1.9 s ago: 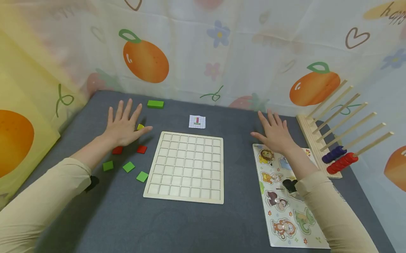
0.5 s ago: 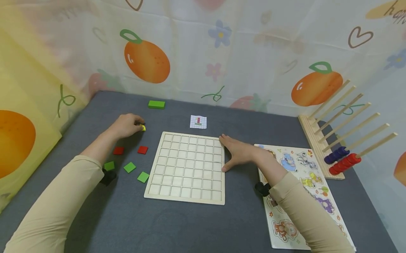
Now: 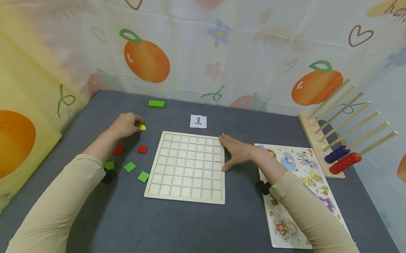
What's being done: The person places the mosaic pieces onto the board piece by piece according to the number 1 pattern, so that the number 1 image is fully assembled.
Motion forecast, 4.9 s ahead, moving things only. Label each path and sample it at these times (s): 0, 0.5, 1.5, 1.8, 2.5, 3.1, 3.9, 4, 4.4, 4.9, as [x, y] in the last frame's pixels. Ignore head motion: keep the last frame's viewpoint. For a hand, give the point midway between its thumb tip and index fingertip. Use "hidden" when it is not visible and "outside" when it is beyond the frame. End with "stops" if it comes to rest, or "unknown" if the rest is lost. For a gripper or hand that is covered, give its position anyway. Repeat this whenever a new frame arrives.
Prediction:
yellow square tile: [143, 127] [142, 128] [141, 127] [142, 127] [166, 132] [178, 137] [183, 143] stops
left hand: [139, 126] [139, 127] [137, 127] [138, 126] [162, 131] [176, 134] [182, 143] stops

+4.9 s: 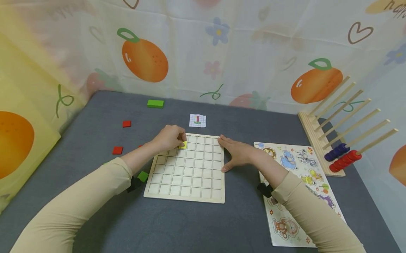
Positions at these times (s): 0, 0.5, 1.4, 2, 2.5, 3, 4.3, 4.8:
left hand: [181, 144] [181, 145] [172, 134] [144, 118] [125, 116] [124, 122] [122, 125] [126, 123]

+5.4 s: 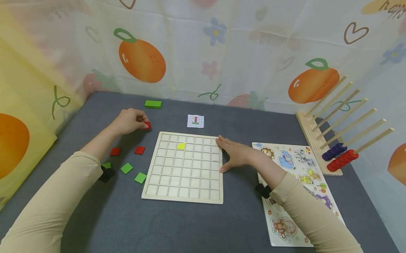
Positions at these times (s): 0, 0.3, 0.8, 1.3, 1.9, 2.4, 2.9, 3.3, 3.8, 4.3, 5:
red square tile: [148, 125] [160, 127] [175, 133] [185, 139] [189, 145] stops
left hand: [145, 125] [158, 128] [173, 132] [182, 137] [186, 143] [186, 145] [186, 146] [186, 146] [187, 147] [187, 146] [154, 132]

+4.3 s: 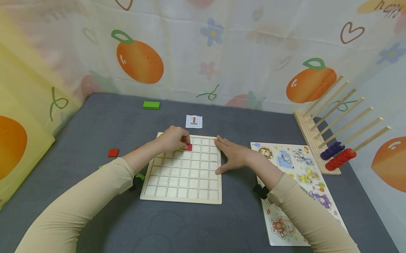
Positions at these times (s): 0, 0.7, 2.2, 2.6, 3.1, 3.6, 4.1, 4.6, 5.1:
left hand: [185, 147] [152, 133] [136, 151] [137, 151] [137, 151] [137, 151] [137, 151] [136, 150] [141, 148]

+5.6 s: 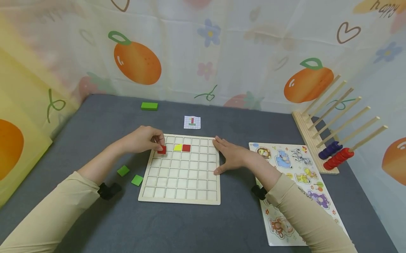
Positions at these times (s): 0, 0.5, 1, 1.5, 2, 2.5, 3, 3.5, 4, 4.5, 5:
red square tile: [162, 150] [179, 152] [186, 153] stops
left hand: [159, 148] [175, 150] [182, 151] [182, 154] [182, 155] [182, 154] [182, 154] [173, 148] [152, 140] [131, 138] [115, 144]

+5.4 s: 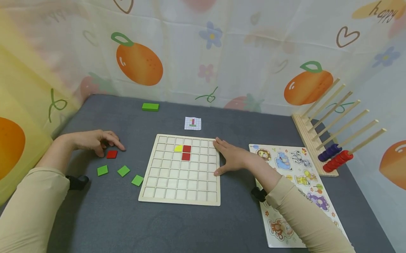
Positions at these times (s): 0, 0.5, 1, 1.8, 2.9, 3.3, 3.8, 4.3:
red square tile: [112, 155] [112, 154] [114, 153] [123, 143] [163, 151] [173, 154] [180, 158] [182, 162]
left hand: [110, 153] [110, 155] [112, 154] [121, 144] [160, 152] [169, 155] [176, 160] [178, 162]

